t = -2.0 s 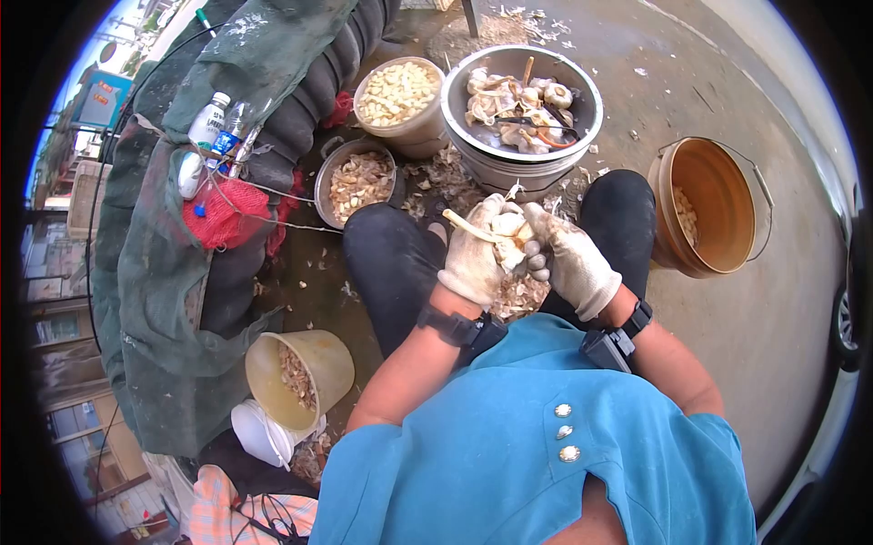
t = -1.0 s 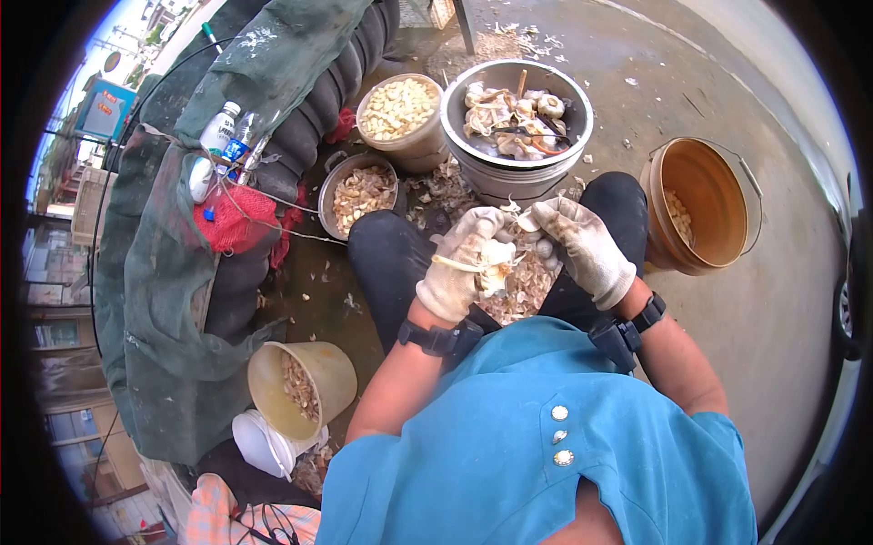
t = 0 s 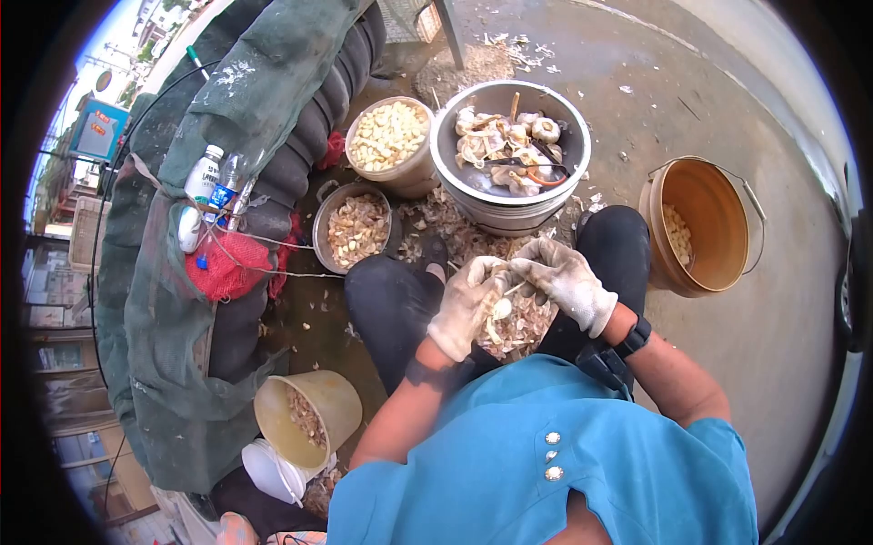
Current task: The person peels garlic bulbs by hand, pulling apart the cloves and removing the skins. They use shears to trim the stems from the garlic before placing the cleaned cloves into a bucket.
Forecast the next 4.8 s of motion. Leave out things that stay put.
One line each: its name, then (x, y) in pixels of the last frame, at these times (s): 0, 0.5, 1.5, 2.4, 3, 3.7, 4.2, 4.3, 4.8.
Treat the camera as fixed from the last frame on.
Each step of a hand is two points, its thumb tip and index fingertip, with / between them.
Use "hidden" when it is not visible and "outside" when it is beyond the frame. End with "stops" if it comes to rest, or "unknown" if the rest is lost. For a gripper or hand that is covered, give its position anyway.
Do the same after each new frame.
garlic bulb with long stem: (499, 309) (496, 282) (486, 259) (472, 327) (485, 326) (473, 325) (495, 344) stops
small black-handled knife: (547, 151) (557, 142) (542, 112) (496, 296) (499, 299) (502, 302) (514, 275) stops
garlic clove: (503, 271) (490, 248) (482, 228) (484, 255) (486, 277) (485, 291) hidden hidden hidden
left hand: (504, 278)/(509, 274) (496, 250)/(501, 249) (485, 234)/(486, 221) (479, 287)/(484, 259) (486, 293)/(495, 268) (466, 281)/(487, 275) (504, 304)/(508, 303) (502, 303)/(507, 297) (495, 300)/(504, 294)
right hand: (516, 265)/(520, 270) (549, 147)/(557, 147) (533, 121)/(538, 113) (505, 287)/(497, 303) (502, 284)/(500, 311) (512, 297)/(513, 302) (500, 287)/(498, 280) (507, 290)/(503, 283) (508, 292)/(504, 283)

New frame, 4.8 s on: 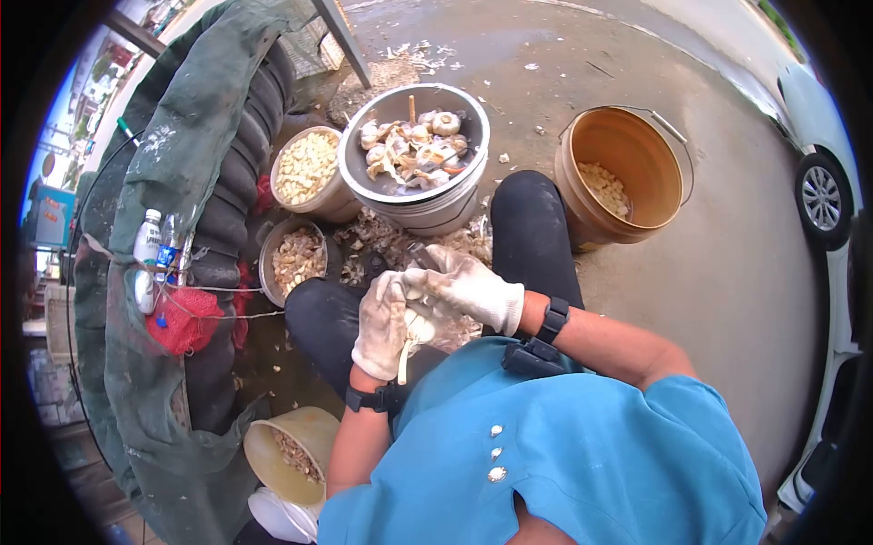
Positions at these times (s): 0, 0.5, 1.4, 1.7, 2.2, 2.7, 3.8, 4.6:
garlic bulb with long stem: (419, 328) (416, 320) (415, 322) (415, 325) (415, 317) (412, 311) (420, 293) (423, 292)
garlic clove: hidden (406, 274) (419, 281) (423, 279) (419, 277) (450, 254) (575, 148) hidden
left hand: (401, 285)/(416, 280) (391, 273)/(420, 272) (416, 285)/(427, 281) (412, 287)/(429, 285) (408, 275)/(416, 277) (391, 270)/(407, 265) (397, 259)/(410, 249) (434, 265)/(432, 259)
right hand: (415, 275)/(414, 269) (416, 266)/(417, 263) (427, 264)/(428, 271) (431, 261)/(430, 270) (425, 268)/(418, 274) (460, 240)/(436, 254) (596, 145)/(574, 149) (415, 283)/(433, 273)

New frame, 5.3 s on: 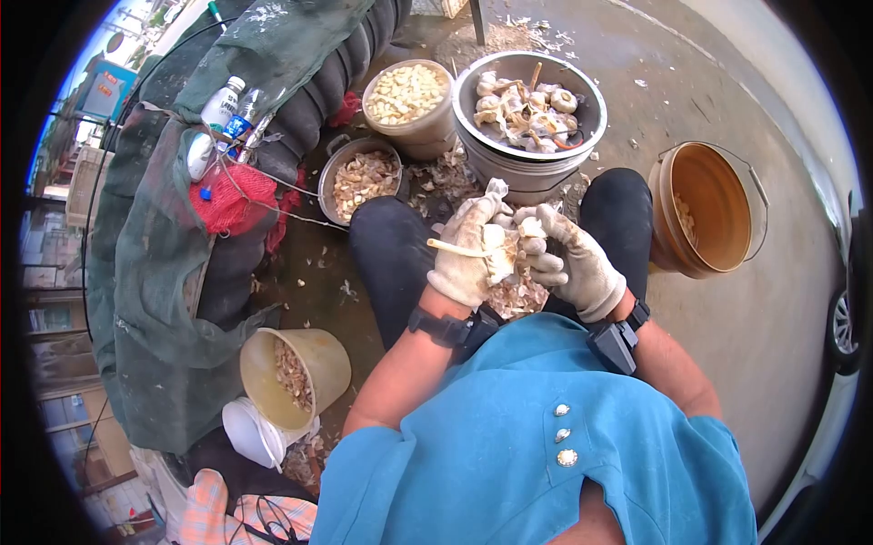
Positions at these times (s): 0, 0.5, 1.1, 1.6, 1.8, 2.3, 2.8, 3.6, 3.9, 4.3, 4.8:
garlic bulb with long stem: (496, 252) (497, 292) (490, 283) (495, 277) (490, 277) (486, 273) (486, 275) (482, 274) (492, 273) (492, 276) (492, 282)
small black-handled knife: (545, 222) (543, 221) (521, 250) (521, 248) (520, 248) (523, 244) (522, 244) (520, 245) (547, 215) (532, 226) (532, 232)
garlic clove: (531, 228) (518, 240) (503, 239) (507, 236) (503, 237) (495, 230) (504, 240) (492, 234) (506, 236) (512, 238) (514, 254)
left hand: (491, 204)/(508, 199) (494, 239)/(522, 230) (480, 229)/(509, 227) (497, 227)/(518, 228) (491, 231)/(518, 228) (502, 241)/(503, 213) (515, 260)/(513, 221) (493, 244)/(500, 226) (504, 242)/(518, 225) (510, 250)/(511, 237) (509, 255)/(519, 257)
right hand: (549, 212)/(516, 219) (536, 225)/(513, 212) (534, 253)/(523, 257) (535, 254)/(521, 254) (533, 247)/(522, 251) (542, 238)/(536, 236) (525, 257)/(528, 250) (538, 238)/(537, 236) (531, 218)/(536, 226) (518, 234)/(520, 229) (526, 240)/(521, 249)

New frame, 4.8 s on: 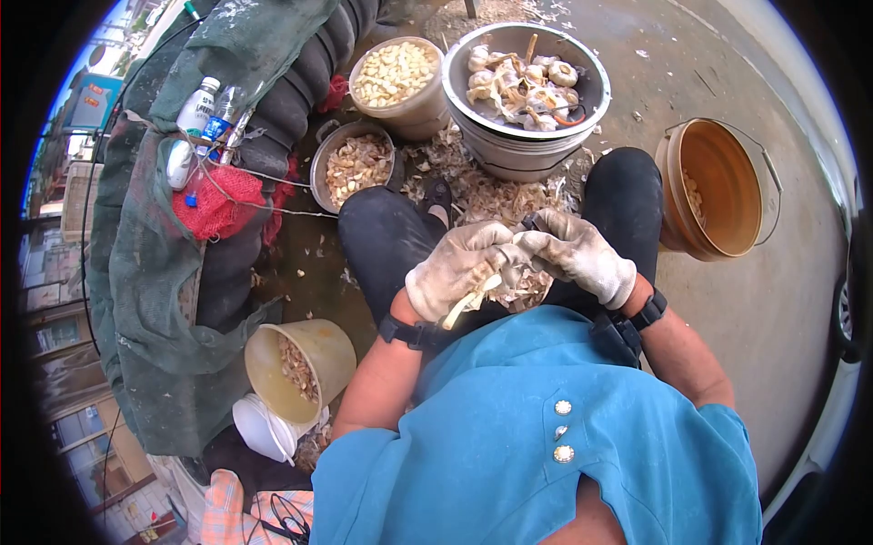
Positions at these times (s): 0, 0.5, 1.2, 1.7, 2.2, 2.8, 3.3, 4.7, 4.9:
garlic bulb with long stem: (490, 282) (493, 276) (498, 268) (517, 250) (508, 256) (497, 252) (498, 259) (508, 270) (507, 268)
small black-handled knife: (532, 225) hidden hidden hidden (522, 233) (540, 228) (556, 223) (556, 210) (553, 210)
garlic clove: (513, 249) (530, 233) (579, 214) hidden hidden hidden hidden hidden hidden
garlic clove: hidden hidden hidden hidden hidden (516, 244) (537, 241) (519, 218) (517, 220)
left hand: (507, 254)/(519, 252) (519, 240)/(526, 248) (508, 219)/(521, 225) (504, 197)/(526, 199) (515, 215)/(514, 196) (483, 195)/(504, 195) (490, 207)/(503, 209) (517, 225)/(529, 224) (495, 217)/(519, 213)
right hand: (525, 235)/(521, 243) (543, 222)/(537, 246) (584, 197)/(575, 219) (666, 172)/(647, 183) (503, 249)/(519, 227) (530, 240)/(514, 241) (547, 228)/(534, 234) (538, 220)/(525, 219) (541, 219)/(528, 212)

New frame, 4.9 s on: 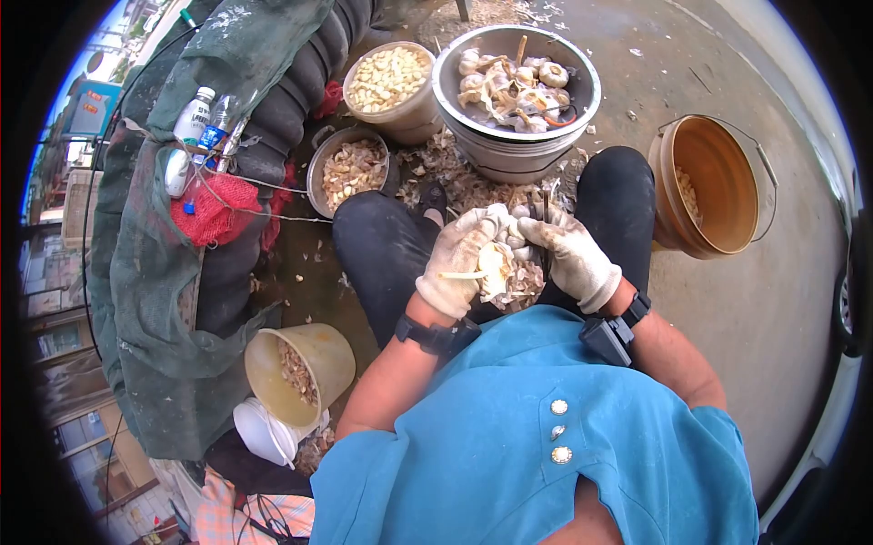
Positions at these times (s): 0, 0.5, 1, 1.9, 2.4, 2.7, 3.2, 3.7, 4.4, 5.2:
garlic bulb with long stem: (494, 270) (484, 269) (487, 277) (481, 262) (487, 255) (499, 255) (502, 270) (499, 243) (487, 242) (492, 246)
small black-handled knife: (540, 211) (543, 208) (532, 222) (536, 225) (597, 197) (632, 181) (519, 240) (528, 222) hidden hidden
garlic clove: (503, 222) (506, 234) (517, 235) (519, 239) hidden hidden hidden hidden hidden hidden
left hand: (480, 219)/(504, 215) (504, 241)/(507, 230) (504, 247)/(507, 234) (474, 218)/(490, 215) (463, 203)/(491, 208) (464, 196)/(502, 199) (491, 195)/(512, 197) (503, 220)/(501, 196) (461, 194)/(484, 207) (462, 198)/(486, 205)
right hand: (528, 220)/(515, 214) (528, 219)/(521, 209) (518, 234)/(519, 219) (521, 239)/(513, 235) (719, 178)/(707, 157) (621, 188)/(609, 182) (500, 252)/(490, 232) (503, 226)/(514, 233) (505, 214)/(478, 224) (516, 223)/(510, 244)

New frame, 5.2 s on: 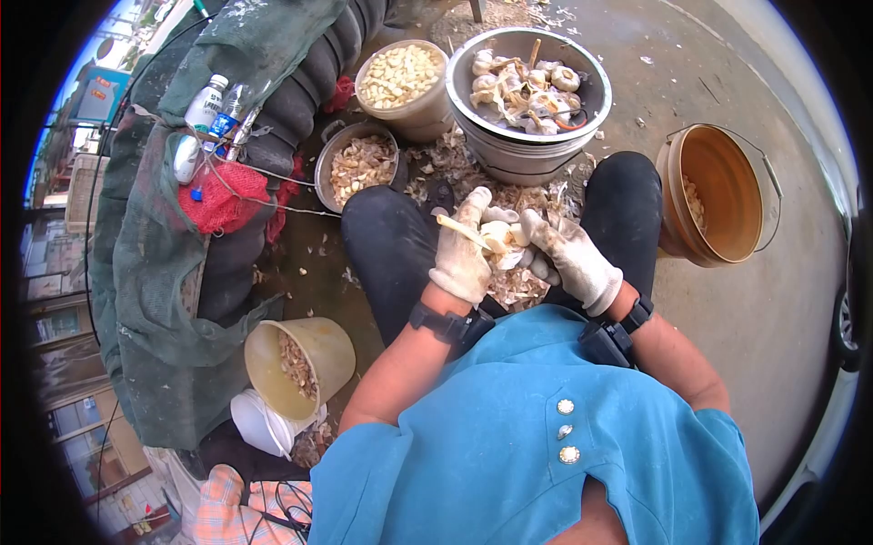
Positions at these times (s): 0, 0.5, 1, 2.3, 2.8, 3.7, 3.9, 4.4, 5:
garlic bulb with long stem: (502, 244) (502, 242) (498, 256) (506, 268) (504, 266) (509, 260) (508, 251) (521, 247) (501, 249)
garlic clove: (520, 234) (520, 239) (527, 233) (523, 240) (521, 227) (542, 222) (571, 209) hidden hidden
left hand: (475, 195)/(497, 203) (500, 221)/(500, 202) (492, 218)/(511, 218) (505, 233)/(520, 239) (515, 235)/(523, 237) (496, 219)/(515, 232) (496, 210)/(512, 224) (500, 195)/(525, 212) (470, 181)/(495, 206)
right hand: (527, 222)/(520, 242) (521, 242)/(526, 226) (542, 215)/(529, 241) (543, 232)/(534, 251) (535, 235)/(530, 246) (563, 218)/(537, 228) (591, 210)/(561, 211) (639, 190)/(618, 192) (495, 228)/(522, 230)

